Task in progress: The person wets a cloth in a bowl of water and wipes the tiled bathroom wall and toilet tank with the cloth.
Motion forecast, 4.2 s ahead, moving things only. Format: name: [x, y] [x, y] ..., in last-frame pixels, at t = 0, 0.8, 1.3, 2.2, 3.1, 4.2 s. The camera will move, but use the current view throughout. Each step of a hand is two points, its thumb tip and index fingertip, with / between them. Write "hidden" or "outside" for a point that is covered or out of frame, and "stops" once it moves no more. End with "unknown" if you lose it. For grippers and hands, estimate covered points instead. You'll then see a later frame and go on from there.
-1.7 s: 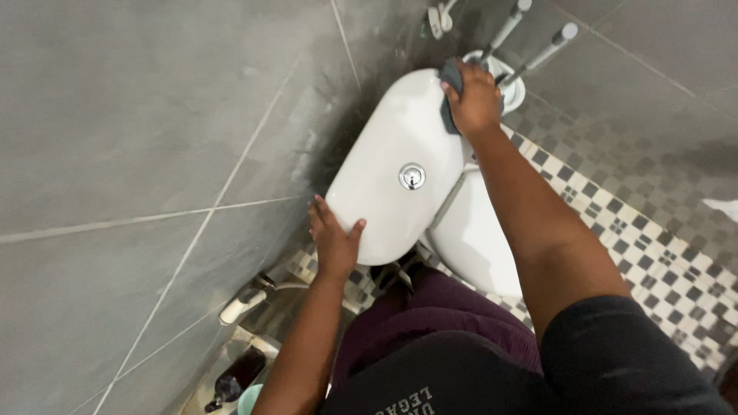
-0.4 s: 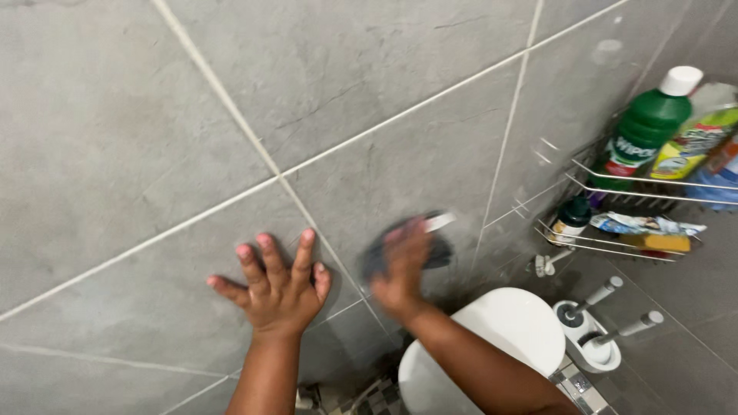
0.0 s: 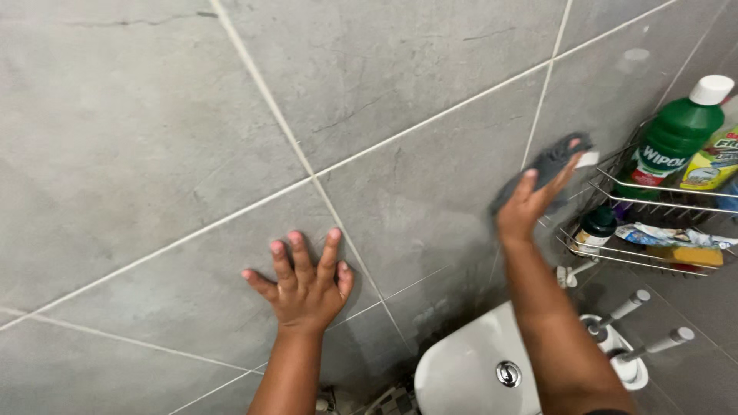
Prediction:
dark grey cloth with white tag: [544, 176] [412, 198] [680, 59] [476, 231] [529, 211] [470, 205]
right hand: [519, 174]/[567, 155] [383, 219]/[400, 183] [663, 51]/[717, 34] [456, 239]/[498, 217] [512, 213]/[536, 200] [442, 233]/[464, 183]

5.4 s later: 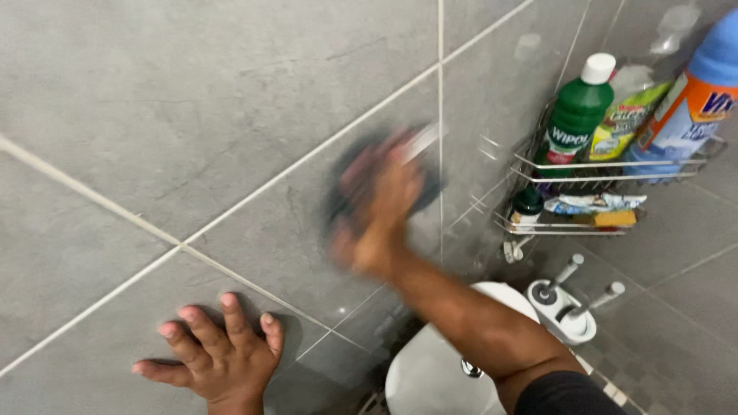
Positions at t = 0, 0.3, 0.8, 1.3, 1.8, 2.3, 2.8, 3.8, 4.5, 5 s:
dark grey cloth with white tag: [381, 187] [457, 164] [362, 264] [392, 244] [431, 235] [345, 225] [387, 194] [368, 166] [390, 169] [420, 164]
left hand: [266, 320]/[229, 297] [267, 319]/[230, 297] [267, 314]/[230, 286] [270, 312]/[233, 280] [261, 309]/[220, 287] [259, 313]/[226, 290] [254, 317]/[223, 295] [253, 314]/[211, 293] [250, 309]/[209, 287] [249, 315]/[206, 295]
right hand: [356, 229]/[380, 182] [423, 204]/[448, 155] [353, 295]/[345, 264] [372, 263]/[404, 237] [414, 239]/[449, 211] [327, 266]/[318, 225] [366, 211]/[376, 174] [330, 210]/[334, 145] [360, 187]/[404, 148] [383, 193]/[404, 141]

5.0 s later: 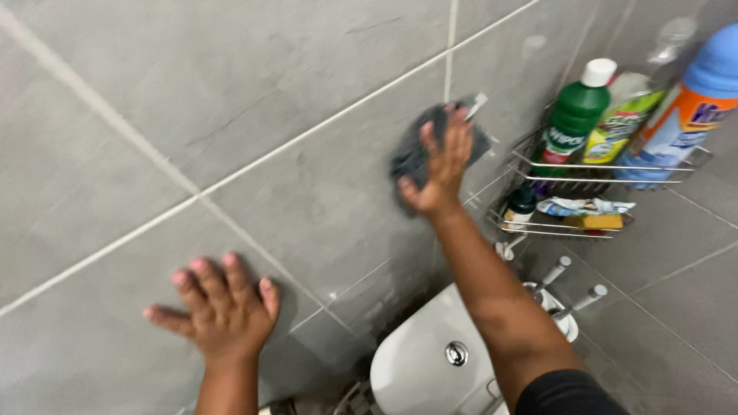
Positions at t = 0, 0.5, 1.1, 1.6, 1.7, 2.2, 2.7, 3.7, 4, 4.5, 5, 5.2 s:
dark grey cloth with white tag: [438, 152] [494, 122] [417, 207] [436, 201] [384, 239] [457, 205] [383, 243] [318, 218] [458, 107] [500, 50] [267, 176] [256, 222]
left hand: [263, 282]/[227, 255] [263, 274]/[231, 247] [265, 273]/[231, 246] [269, 272]/[238, 243] [271, 270]/[241, 241] [275, 274]/[240, 246] [271, 270]/[236, 244] [268, 281]/[232, 255] [270, 280]/[234, 256] [274, 274]/[242, 251] [265, 308]/[238, 278] [216, 411]/[162, 404]
right hand: [399, 178]/[425, 128] [484, 116]/[522, 109] [383, 225]/[403, 188] [417, 205]/[456, 189] [358, 251]/[386, 225] [444, 209]/[479, 189] [355, 261]/[386, 234] [285, 253]/[295, 200] [416, 137]/[450, 76] [485, 51]/[532, 20] [256, 202]/[247, 151] [232, 240]/[218, 189]

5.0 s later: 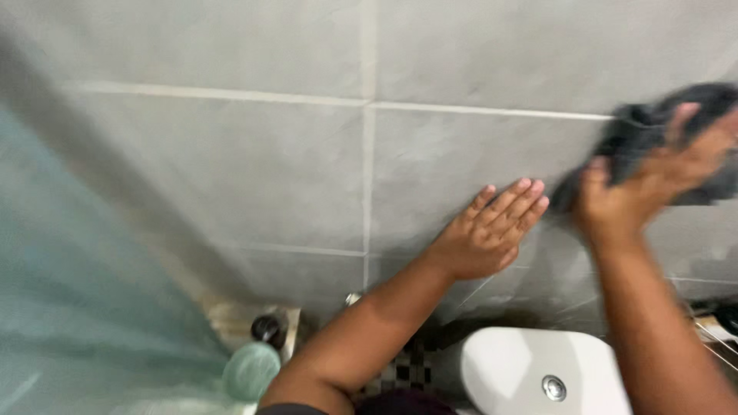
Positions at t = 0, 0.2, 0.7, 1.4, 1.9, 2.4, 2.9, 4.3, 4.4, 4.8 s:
dark grey cloth with white tag: [657, 150] [595, 173] [316, 153] [461, 191] [460, 219] [376, 215] [514, 262] [259, 224] [259, 225] [242, 225]
left hand: [506, 233]/[536, 198] [404, 262]/[406, 226] [231, 331]/[200, 296] [232, 267]/[181, 220] [283, 240]/[236, 206] [277, 236]/[235, 199] [286, 239]/[238, 196] [221, 263]/[203, 233] [226, 269]/[218, 239] [269, 230]/[236, 208]
right hand: [601, 160]/[682, 121] [545, 169]/[607, 128] [285, 191]/[276, 133] [397, 215]/[411, 167] [410, 211]/[447, 199] [357, 251]/[355, 219] [469, 262]/[519, 264] [236, 248]/[244, 211] [235, 253]/[241, 213] [412, 297]/[394, 279]

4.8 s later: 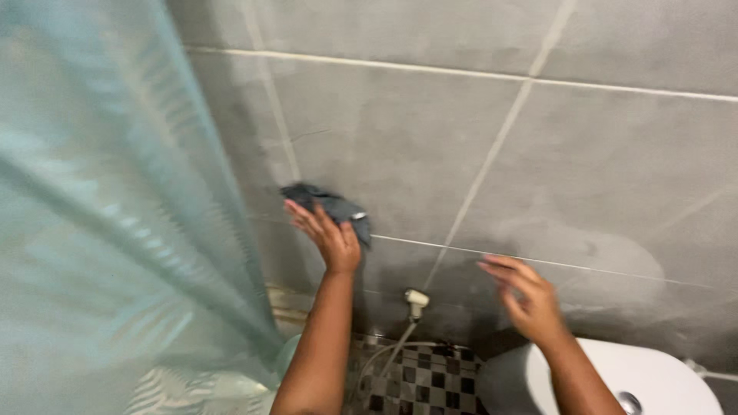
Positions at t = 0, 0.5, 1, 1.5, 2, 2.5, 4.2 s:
dark grey cloth with white tag: [329, 211] [608, 237] [386, 179] [440, 131] [504, 126] [369, 50] [323, 192]
left hand: [353, 217]/[324, 195] [615, 275]/[637, 241] [406, 192]/[398, 161] [490, 157]/[465, 113] [519, 149]/[523, 110] [428, 76]/[396, 45] [332, 188]/[318, 170]
right hand: [499, 284]/[483, 265] [633, 331]/[629, 312] [694, 210]/outside [669, 193]/[730, 160] [690, 171]/outside [693, 176]/outside [690, 205]/[725, 175]

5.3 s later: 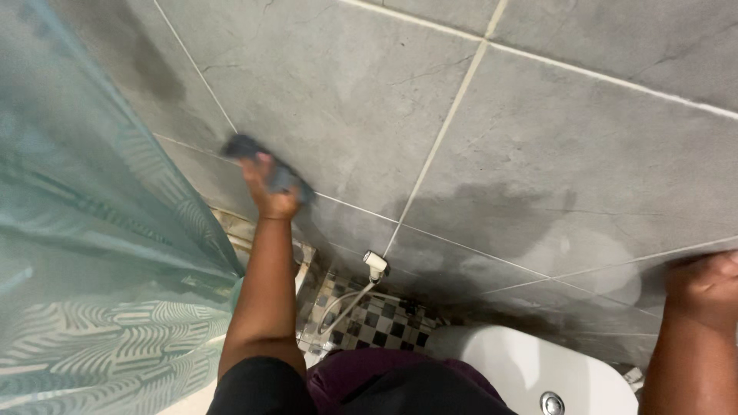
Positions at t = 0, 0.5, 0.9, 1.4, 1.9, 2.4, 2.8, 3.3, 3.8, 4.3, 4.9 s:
dark grey cloth with white tag: [268, 168] [506, 234] [359, 188] [448, 191] [308, 130] [502, 129] [453, 127] [221, 13] [528, 99] [175, 26] [417, 102]
left hand: [305, 191]/[274, 158] [519, 248]/[530, 233] [388, 223]/[387, 193] [486, 206]/[473, 189] [347, 166]/[322, 139] [526, 161]/[519, 111] [465, 175]/[486, 116] [313, 50]/outside [512, 152]/[540, 101] [247, 53]/[170, 17] [436, 158]/[440, 97]
right hand: [672, 226]/[724, 192] [705, 217]/outside [708, 216]/outside [676, 211]/outside [680, 212]/outside [686, 207]/outside [690, 203]/outside [669, 196]/outside [692, 201]/outside [666, 205]/outside [680, 211]/outside

